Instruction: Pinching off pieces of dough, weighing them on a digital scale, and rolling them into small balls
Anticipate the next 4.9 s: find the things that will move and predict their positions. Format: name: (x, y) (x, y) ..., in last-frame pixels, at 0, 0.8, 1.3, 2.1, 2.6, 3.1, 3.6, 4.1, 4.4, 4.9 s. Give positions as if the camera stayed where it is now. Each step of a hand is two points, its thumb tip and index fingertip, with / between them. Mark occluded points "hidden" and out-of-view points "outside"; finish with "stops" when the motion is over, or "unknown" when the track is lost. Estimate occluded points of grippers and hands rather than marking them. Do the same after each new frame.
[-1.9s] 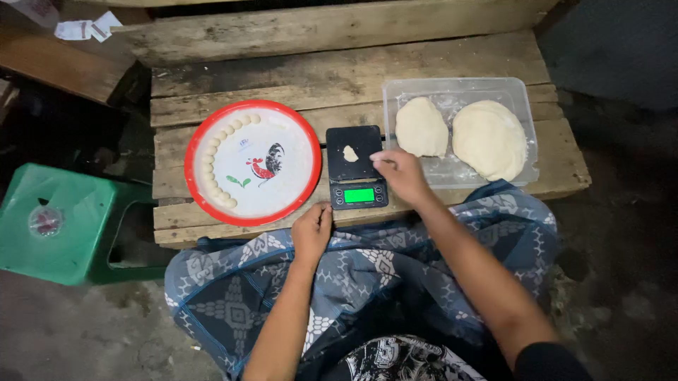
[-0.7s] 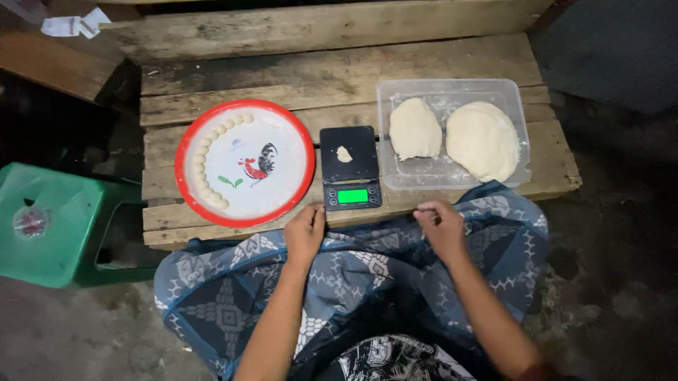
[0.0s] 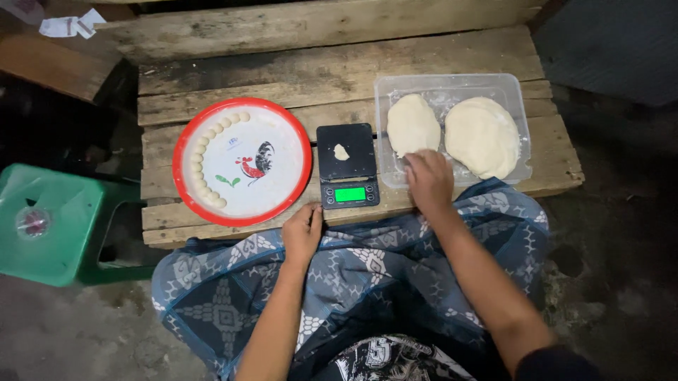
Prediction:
left hand: (319, 209)/(320, 208) (318, 209)/(319, 207) (319, 208)/(320, 209) (318, 207)/(318, 203) (319, 207)/(318, 204) (321, 208)/(321, 204) (339, 164)/(334, 150) (349, 156)/(342, 159) (410, 250)/(398, 224) (372, 245)/(406, 221)
right hand: (407, 167)/(406, 158) (379, 166)/(378, 162) (346, 144)/(350, 147) (416, 192)/(409, 190) (425, 187)/(420, 206) (409, 189)/(406, 191) (407, 189)/(405, 187) (416, 190)/(419, 178) (412, 207)/(398, 195) (406, 274)/(406, 229)

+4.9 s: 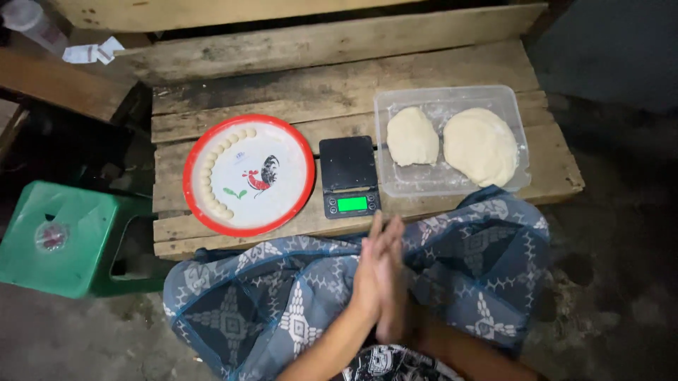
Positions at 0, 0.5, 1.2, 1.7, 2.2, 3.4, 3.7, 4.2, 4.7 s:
small dough piece: hidden hidden hidden hidden hidden (353, 271) (301, 249) hidden hidden
left hand: (369, 250)/(403, 227) (383, 277)/(408, 239) (376, 252)/(384, 215) (380, 250)/(384, 230) (388, 269)/(400, 249) (348, 259)/(359, 256) (306, 250)/(306, 240) (238, 218)/(235, 216) (241, 212)/(234, 211)
right hand: (404, 279)/(404, 235) (427, 293)/(441, 225) (402, 344)/(389, 259) (386, 328)/(381, 248) (395, 310)/(396, 238) (369, 280)/(377, 241) (385, 263)/(395, 224) (374, 247)/(385, 216) (370, 248)/(379, 217)

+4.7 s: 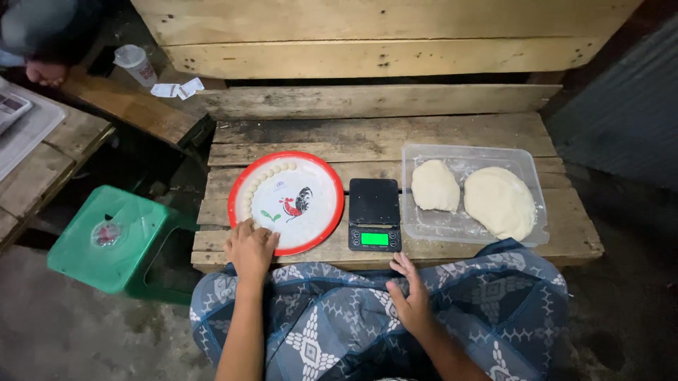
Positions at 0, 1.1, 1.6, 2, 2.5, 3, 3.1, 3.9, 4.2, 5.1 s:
small dough piece: hidden hidden hidden hidden (439, 236) (419, 251) (416, 245) (374, 204) (373, 202) (370, 199)
left hand: (274, 237)/(267, 235) (443, 266)/(441, 257) (448, 273)/(440, 256) (443, 272)/(437, 256) (442, 268)/(443, 254) (418, 249)/(417, 252) (412, 242)/(409, 246) (376, 204)/(368, 205) (376, 207)/(366, 199) unknown
right hand: (389, 284)/(400, 255) (449, 228)/(443, 221) (438, 211)/(441, 199) (437, 223)/(441, 226) (443, 243)/(448, 230) (434, 258)/(450, 230) (427, 256)/(463, 227) (433, 245)/(467, 222) (432, 244)/(462, 222) (435, 239)/(446, 224)

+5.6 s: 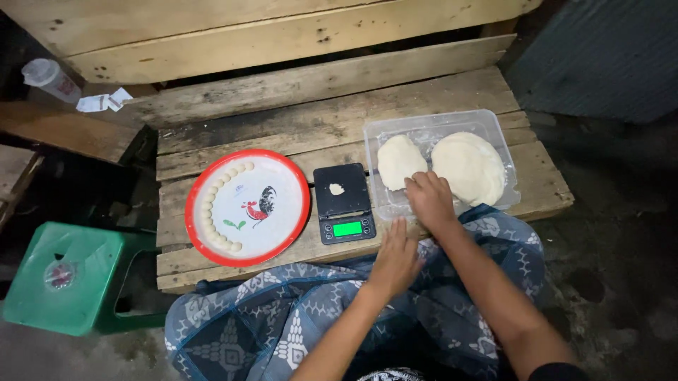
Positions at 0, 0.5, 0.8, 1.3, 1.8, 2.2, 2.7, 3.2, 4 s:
left hand: (423, 259)/(415, 232) (420, 256)/(416, 220) (392, 225)/(406, 232) (351, 208)/(352, 205) (340, 183)/(338, 181) (328, 219)/(331, 221) (336, 256)/(343, 254) (327, 243)/(314, 230) (340, 183)/(334, 188)
right hand: (407, 190)/(408, 183) (417, 201)/(416, 200) (399, 228)/(406, 203) (385, 250)/(392, 213) (386, 243)/(389, 219) (393, 228)/(392, 218) (401, 218)/(396, 221) (399, 216)/(397, 215) (400, 216)/(401, 208)

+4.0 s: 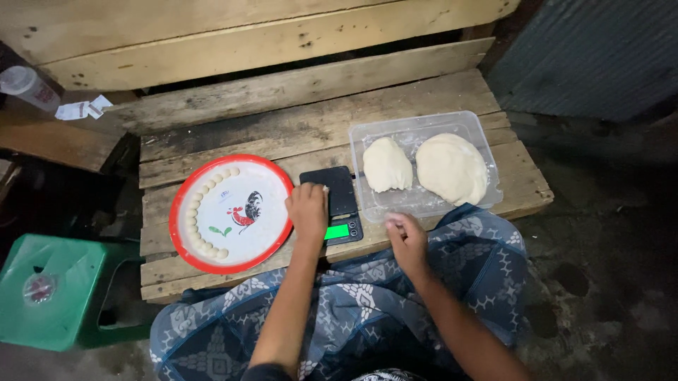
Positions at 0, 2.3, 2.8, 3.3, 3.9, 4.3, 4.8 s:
small dough piece: hidden hidden hidden hidden (352, 300) (258, 265) hidden
left hand: (327, 191)/(321, 195) (362, 297)/(375, 267) (372, 346)/(361, 290) (365, 292)/(378, 266) (348, 287)/(352, 286) (270, 264)/(261, 260) (239, 256)/(233, 253)
right hand: (387, 222)/(388, 213) (384, 313)/(398, 273) (394, 290)/(398, 253) (384, 308)/(387, 258) (381, 294)/(388, 246) (387, 262)/(395, 232) (382, 258)/(384, 236)

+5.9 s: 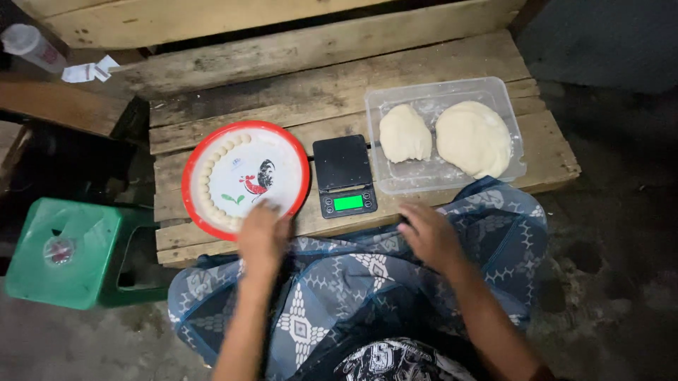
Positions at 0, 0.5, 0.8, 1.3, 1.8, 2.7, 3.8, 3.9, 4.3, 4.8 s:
small dough piece: hidden hidden hidden hidden hidden (389, 180) (345, 172) stops
left hand: (289, 222)/(282, 209) (423, 222)/(421, 197) (421, 216)/(422, 195) (416, 224)/(418, 195) (411, 219)/(419, 199) (405, 252)/(416, 234) (375, 262)/(371, 255) (374, 258)/(368, 261) (376, 257)/(369, 259) (371, 247)/(371, 252)
right hand: (398, 225)/(399, 209) (412, 184)/(404, 179) (419, 161)/(409, 155) (409, 172)/(412, 171) (404, 167)/(405, 164) (406, 177)/(405, 161) (414, 185)/(417, 178) (433, 191)/(434, 189) (417, 194)/(423, 187) (411, 178)/(416, 162)

